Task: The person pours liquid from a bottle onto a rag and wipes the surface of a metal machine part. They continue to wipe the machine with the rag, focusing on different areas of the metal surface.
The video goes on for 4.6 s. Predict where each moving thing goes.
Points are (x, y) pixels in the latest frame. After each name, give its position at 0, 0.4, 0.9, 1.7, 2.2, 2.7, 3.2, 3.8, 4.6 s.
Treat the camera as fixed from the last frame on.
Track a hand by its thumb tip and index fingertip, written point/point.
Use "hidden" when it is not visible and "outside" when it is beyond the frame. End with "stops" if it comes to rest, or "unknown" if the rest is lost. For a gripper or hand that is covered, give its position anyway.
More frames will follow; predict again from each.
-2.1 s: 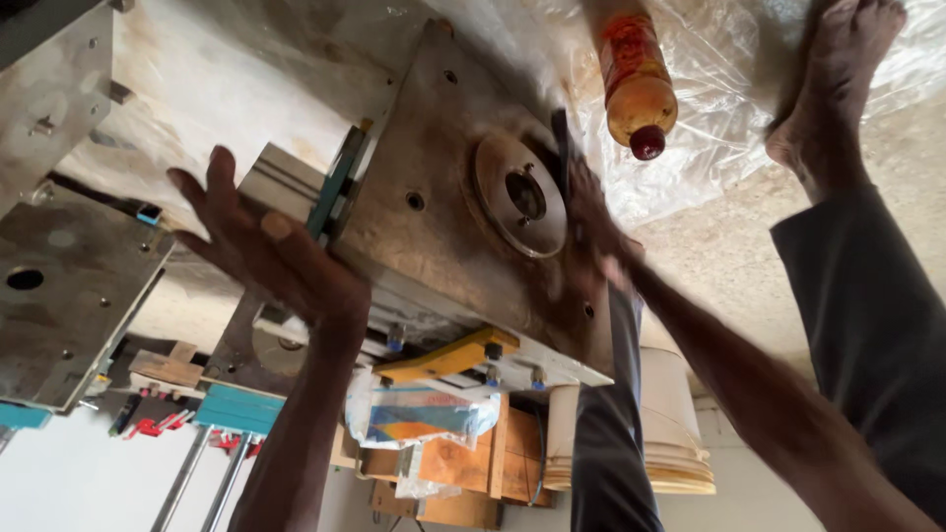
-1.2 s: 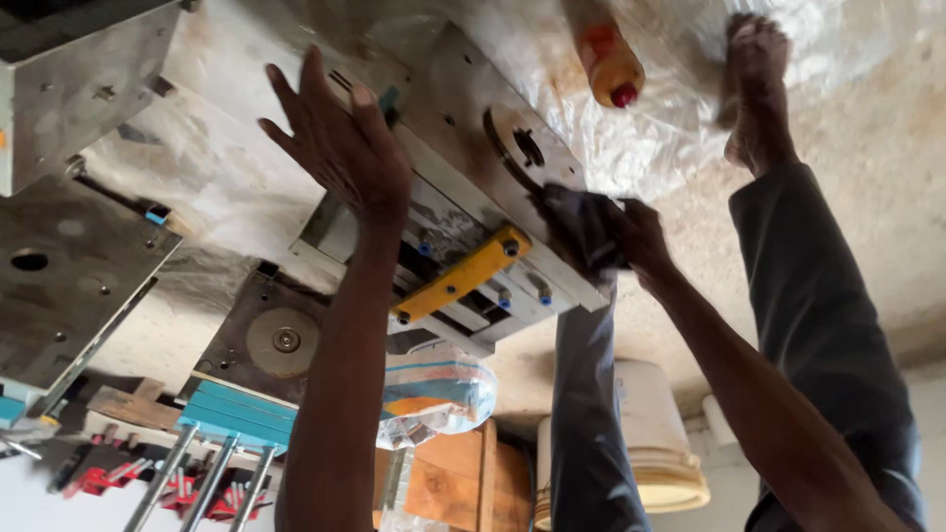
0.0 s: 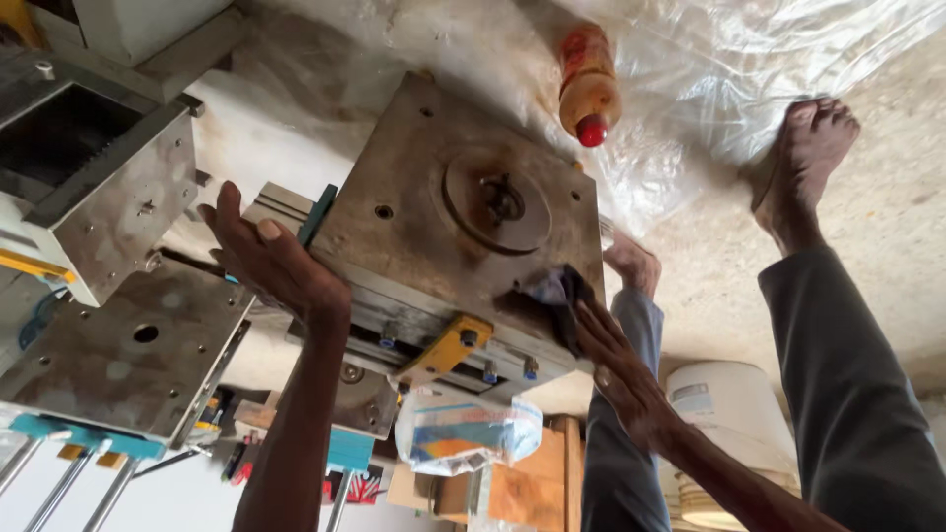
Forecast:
dark gray rag-like abrasive sheet: (553, 299) (556, 198) (550, 214) (513, 284) (463, 241) (456, 226) (513, 191) (544, 217) (518, 177)
left hand: (259, 221)/(228, 184) (263, 223)/(232, 184) (260, 221)/(232, 182) (260, 225)/(230, 186) (276, 218)/(242, 182) (275, 215)/(242, 179) (281, 216)/(243, 180) (264, 222)/(236, 184) (264, 227)/(238, 188)
right hand: (600, 306)/(586, 277) (579, 237)/(570, 210) (577, 260)/(564, 229) (574, 283)/(553, 254) (542, 329)/(500, 267) (498, 288)/(464, 235) (542, 230)/(530, 199) (532, 270)/(534, 222) (540, 202)/(523, 174)

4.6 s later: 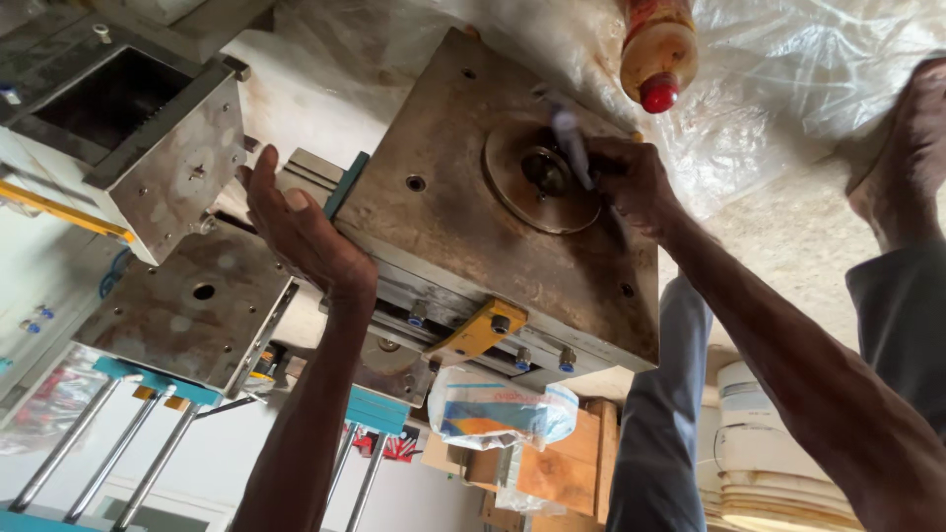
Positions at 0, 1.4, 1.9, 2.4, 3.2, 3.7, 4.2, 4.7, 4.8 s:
dark gray rag-like abrasive sheet: (571, 145) (497, 99) (570, 192) (515, 82) (582, 131) (512, 70) (564, 84) (549, 227) (524, 194)
left hand: (294, 192)/(271, 151) (306, 182)/(279, 144) (310, 181)/(284, 143) (311, 181)/(289, 145) (306, 183)/(289, 142) (313, 181)/(296, 144) (320, 178)/(301, 140) (324, 162)/(304, 130) (325, 169)/(307, 134)
right hand: (594, 174)/(577, 142) (546, 141)/(536, 139) (583, 240)/(580, 233) (545, 107)/(537, 100) (601, 167)/(596, 155) (531, 119)/(528, 117) (568, 114)/(565, 114) (553, 254)/(538, 250) (532, 228)/(522, 226)

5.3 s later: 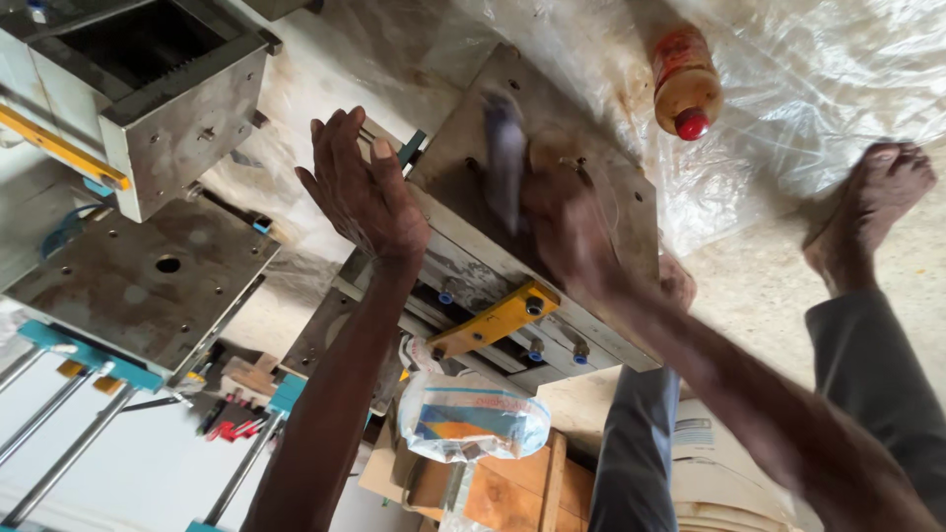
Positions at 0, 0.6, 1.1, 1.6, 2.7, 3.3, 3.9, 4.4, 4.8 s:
dark gray rag-like abrasive sheet: (504, 155) (623, 241) (478, 128) (606, 132) (943, 304) outside outside outside outside
left hand: (379, 142)/(359, 110) (362, 145)/(354, 108) (371, 146)/(358, 109) (369, 158)/(351, 120) (460, 104)/(340, 82) outside outside outside outside
right hand: (519, 192)/(502, 188) (617, 281)/(610, 272) (486, 136)/(469, 131) (602, 140)/(604, 147) outside outside outside outside outside

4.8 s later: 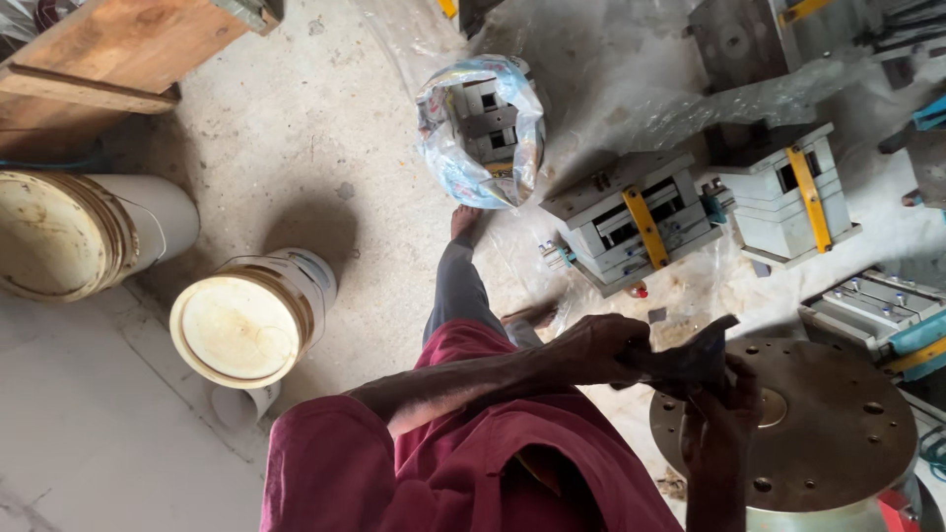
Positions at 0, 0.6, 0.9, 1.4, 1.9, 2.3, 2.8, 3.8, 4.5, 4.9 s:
dark gray rag-like abrasive sheet: (689, 359) (638, 337) (633, 350) (665, 340) (648, 337) (651, 357) (616, 303) (638, 186) (671, 187) (673, 182)
left hand: (636, 376)/(639, 356) (607, 358)/(636, 335) (621, 361)/(640, 320) (642, 348)/(640, 334) (636, 338)/(634, 311) (483, 200)/(467, 187) (591, 300)/(595, 296) (623, 204)/(622, 182) (664, 198)/(674, 189) (663, 191)/(666, 179)
right hand: (697, 389)/(723, 357) (644, 372)/(691, 333) (646, 371)/(657, 346) (699, 374)/(711, 356) (662, 351)/(662, 327) (656, 364)/(671, 350) (632, 302)/(643, 286) (722, 224)/(741, 211) stops

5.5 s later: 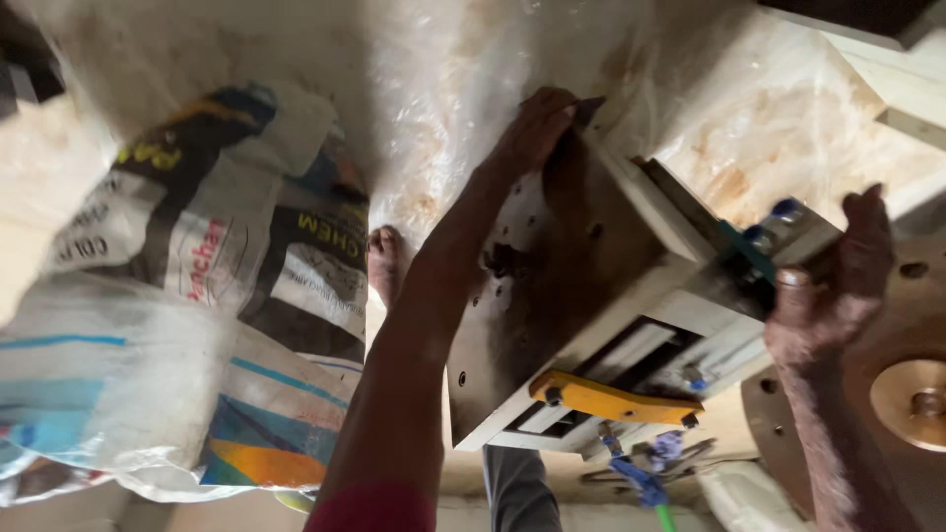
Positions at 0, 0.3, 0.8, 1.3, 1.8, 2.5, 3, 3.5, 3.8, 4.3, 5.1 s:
dark gray rag-like abrasive sheet: (581, 112) (629, 226) (548, 120) (578, 118) (642, 172) (512, 403) (523, 393) (508, 271) (516, 297) (521, 287) (492, 257)
left hand: (575, 103)/(584, 102) (604, 253)/(638, 232) (559, 142)/(551, 109) (587, 134)/(562, 103) (647, 217)/(619, 156) (512, 408)/(507, 352) (513, 409)/(517, 341) (509, 283)/(491, 250) (513, 306)/(497, 271) (511, 283)/(501, 245) (487, 264)/(476, 235)
right hand: (790, 266)/(863, 200) (757, 263)/(857, 198) (774, 285)/(804, 236) (792, 275)/(807, 240) (840, 261)/(830, 246) (840, 236)/(888, 172) (875, 199)/(852, 173) (892, 183)/(842, 159) (890, 187)/(838, 162) (896, 205)/(845, 182) (913, 238)/(868, 216)

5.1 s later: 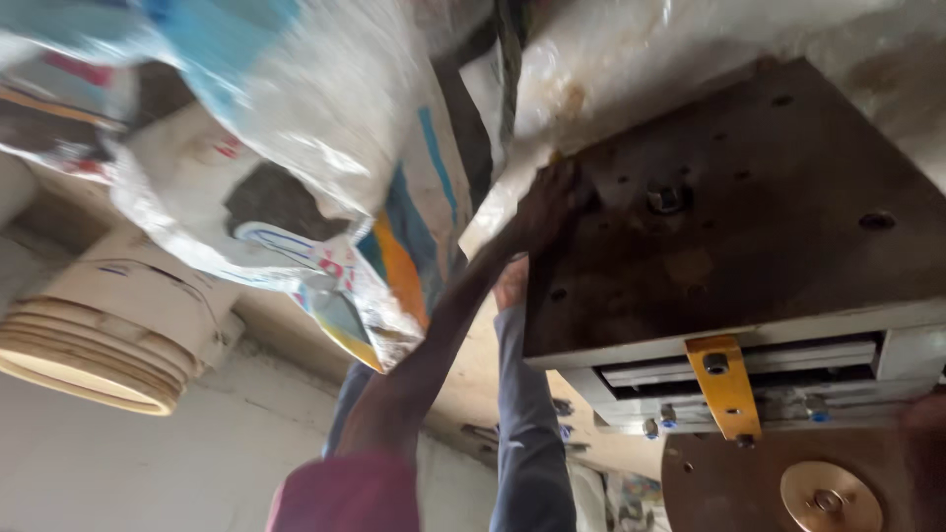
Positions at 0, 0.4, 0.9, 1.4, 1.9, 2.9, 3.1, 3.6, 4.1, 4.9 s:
dark gray rag-like abrasive sheet: (581, 192) (583, 266) (663, 265) (664, 300) (691, 182) (675, 233) (651, 271) (635, 256) (676, 184) (607, 270)
left hand: (574, 196)/(578, 161) (571, 281)/(582, 233) (648, 285)/(652, 226) (645, 314)/(660, 258) (664, 194)/(681, 155) (648, 240)/(671, 200) (642, 279)/(665, 235) (618, 277)/(629, 237) (667, 191)/(655, 190) (614, 301)/(622, 249)
right hand: outside outside outside outside (945, 337)/(923, 319) (920, 328)/(890, 309) (941, 327)/(894, 308) (942, 329)/(900, 308) (923, 334)/(893, 311) (914, 332)/(895, 317)

